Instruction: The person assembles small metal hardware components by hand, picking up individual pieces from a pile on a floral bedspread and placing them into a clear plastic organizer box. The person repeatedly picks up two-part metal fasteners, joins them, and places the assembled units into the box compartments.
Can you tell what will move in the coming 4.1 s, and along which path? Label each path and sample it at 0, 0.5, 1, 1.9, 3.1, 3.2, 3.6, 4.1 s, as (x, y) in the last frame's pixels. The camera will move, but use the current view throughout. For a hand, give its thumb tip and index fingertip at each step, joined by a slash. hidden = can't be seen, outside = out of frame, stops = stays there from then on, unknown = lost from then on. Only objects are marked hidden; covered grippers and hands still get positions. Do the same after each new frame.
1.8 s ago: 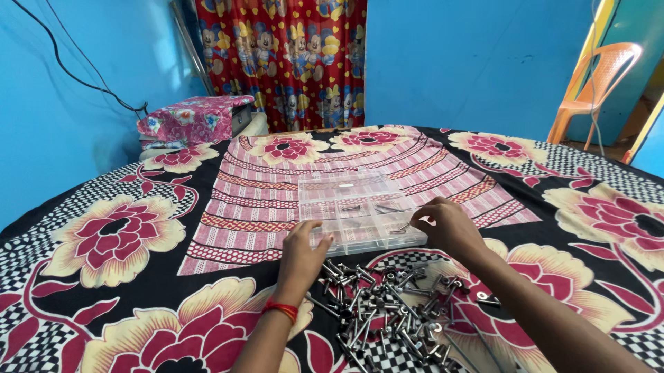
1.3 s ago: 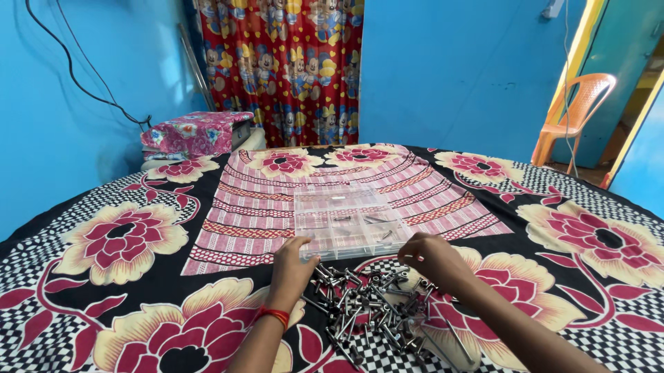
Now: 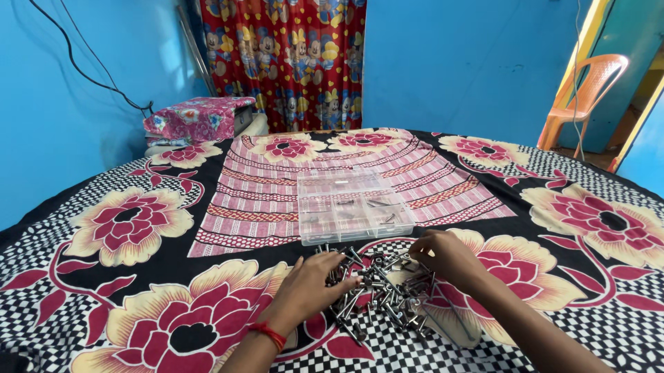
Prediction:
long silver bolt: hidden hidden (325, 266) (367, 246) (353, 256) stops
left hand: (358, 282)/(339, 254) (352, 264)/(342, 250) (335, 271)/(328, 257) (357, 250)/(356, 240) (353, 255)/(353, 249) stops
right hand: (416, 256)/(412, 254) (404, 267)/(395, 262) (407, 258)/(402, 255) (385, 245)/(381, 237) (401, 264)/(390, 266) (403, 261)/(396, 264) (381, 271)/(377, 262) (381, 272)/(383, 262)

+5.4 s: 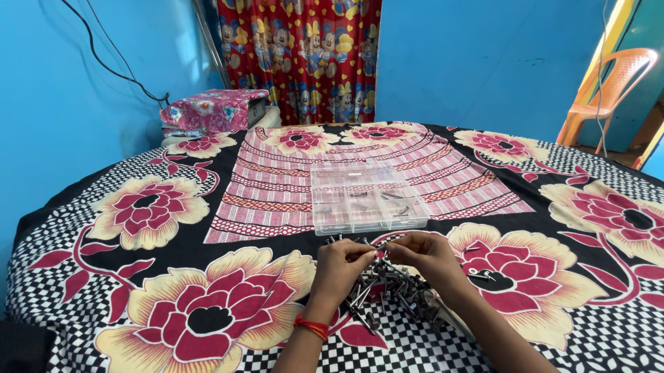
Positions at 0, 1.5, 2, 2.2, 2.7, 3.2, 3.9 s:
small silver washer: (382, 250) (369, 248) (368, 249) (368, 248) (372, 247) hidden hidden
small silver nut: hidden hidden hidden (402, 245) (390, 240) stops
right hand: (393, 248)/(388, 249) (397, 257)/(389, 247) (390, 256)/(392, 248) (395, 249)/(397, 243) (398, 241)/(390, 238) (396, 246)/(390, 236) (393, 240)/(386, 248)

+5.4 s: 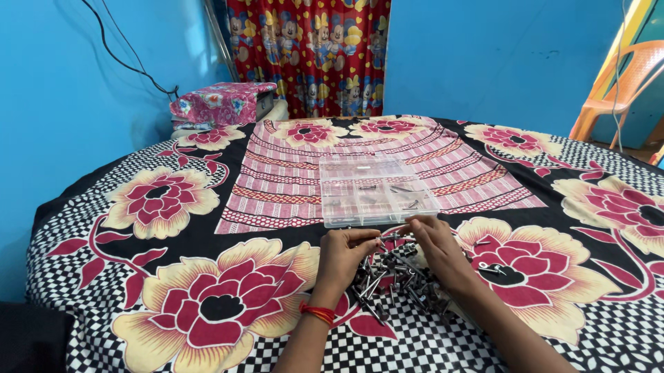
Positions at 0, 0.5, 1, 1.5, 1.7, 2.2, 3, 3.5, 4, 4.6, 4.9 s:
small silver nut: (405, 230) (393, 238) (397, 233) (401, 228) (399, 225) (398, 233) (409, 233) (399, 234) stops
left hand: (377, 242)/(378, 232) (378, 242)/(379, 232) (381, 244)/(382, 234) (382, 233)/(385, 223) (380, 232)/(381, 222) (386, 238)/(386, 229) (390, 247)/(389, 237) stops
right hand: (415, 223)/(399, 233) (401, 247)/(393, 233) (403, 243)/(398, 238) (404, 226)/(408, 244) (408, 237)/(406, 221) (405, 237)/(400, 231) (421, 224)/(402, 233) (429, 223)/(408, 223) (421, 232)/(401, 236) (431, 222)/(407, 226) (422, 226)/(408, 230)

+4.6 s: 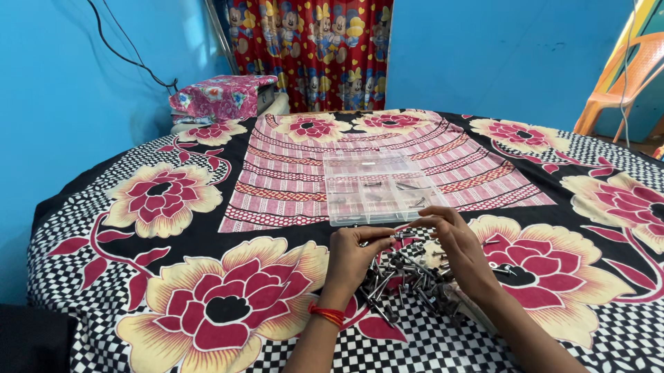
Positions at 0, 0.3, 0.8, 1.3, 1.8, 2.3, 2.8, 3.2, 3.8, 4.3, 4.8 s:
long silver bolt: (399, 234) (400, 234) (395, 239) (400, 243) (397, 238) (400, 237) (400, 232) (402, 232) (405, 242) (407, 246) (402, 230)
small silver nut: (406, 232) (406, 232) (402, 240) (404, 243) (400, 237) (403, 237) (405, 232) (407, 232) (407, 242) (408, 246) (405, 230)
left hand: (393, 241)/(392, 229) (393, 241)/(393, 231) (399, 244)/(395, 223) (399, 249)/(398, 239) (398, 244)/(397, 235) (396, 241)/(397, 232) (391, 233)/(394, 229) (395, 232)/(394, 234) (402, 249)/(404, 238) (404, 251)/(405, 240) (395, 236)/(398, 230)
right hand: (441, 219)/(414, 223) (431, 223)/(416, 227) (411, 245)/(405, 238) (412, 245)/(406, 235) (412, 242)/(404, 231) (412, 245)/(402, 230) (411, 238)/(404, 227) (411, 240)/(404, 228) (407, 252)/(399, 241) (405, 252)/(408, 246) (412, 234)/(408, 224)

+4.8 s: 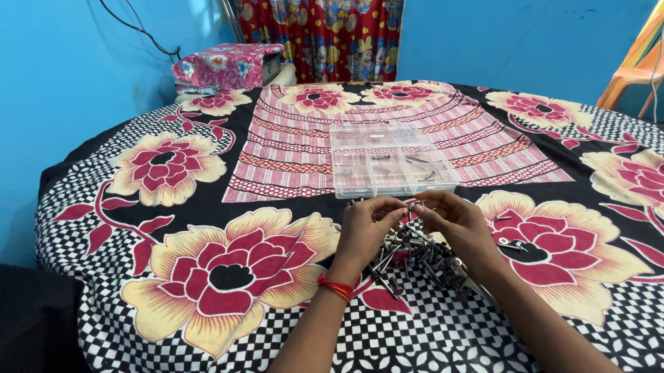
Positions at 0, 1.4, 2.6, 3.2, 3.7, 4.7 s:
left hand: (403, 212)/(405, 206) (401, 209)/(401, 192) (403, 210)/(399, 198) stops
right hand: (420, 211)/(416, 200) (414, 224)/(407, 206) (413, 221)/(406, 200) (416, 214)/(408, 201) stops

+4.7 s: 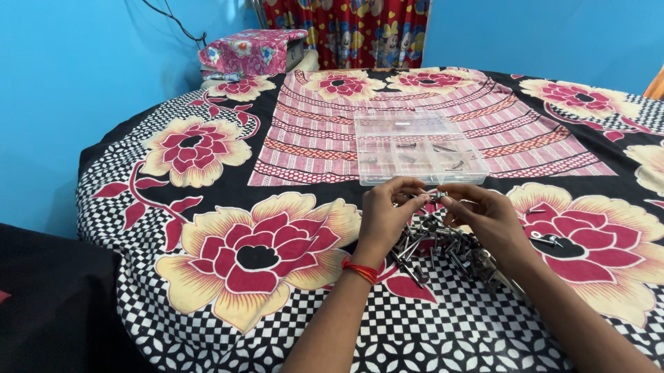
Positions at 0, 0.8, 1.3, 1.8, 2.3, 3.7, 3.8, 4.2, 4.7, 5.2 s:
long silver bolt: (432, 195) (428, 204) (427, 196) (429, 195) (434, 200) (434, 194) (432, 194) (418, 207) (402, 164) (369, 153)
small silver nut: (437, 196) (431, 206) (432, 197) (434, 195) (437, 199) (440, 194) (437, 195) (422, 209) (411, 166) (374, 153)
left hand: (427, 198)/(424, 185) (429, 200)/(426, 178) (422, 194)/(425, 180) (422, 189)/(420, 192) (435, 211)/(430, 206) (426, 191)/(427, 189) (423, 188)/(423, 189) (415, 188)/(402, 199) (359, 152)/(349, 144) (360, 150)/(348, 147)
right hand: (445, 201)/(438, 192) (434, 217)/(426, 208) (444, 203)/(434, 197) (447, 200)/(438, 195) (446, 200)/(437, 187) (455, 194)/(444, 194) (449, 197)/(441, 193) (429, 216)/(425, 206) (403, 167)/(408, 165) (374, 155)/(375, 152)

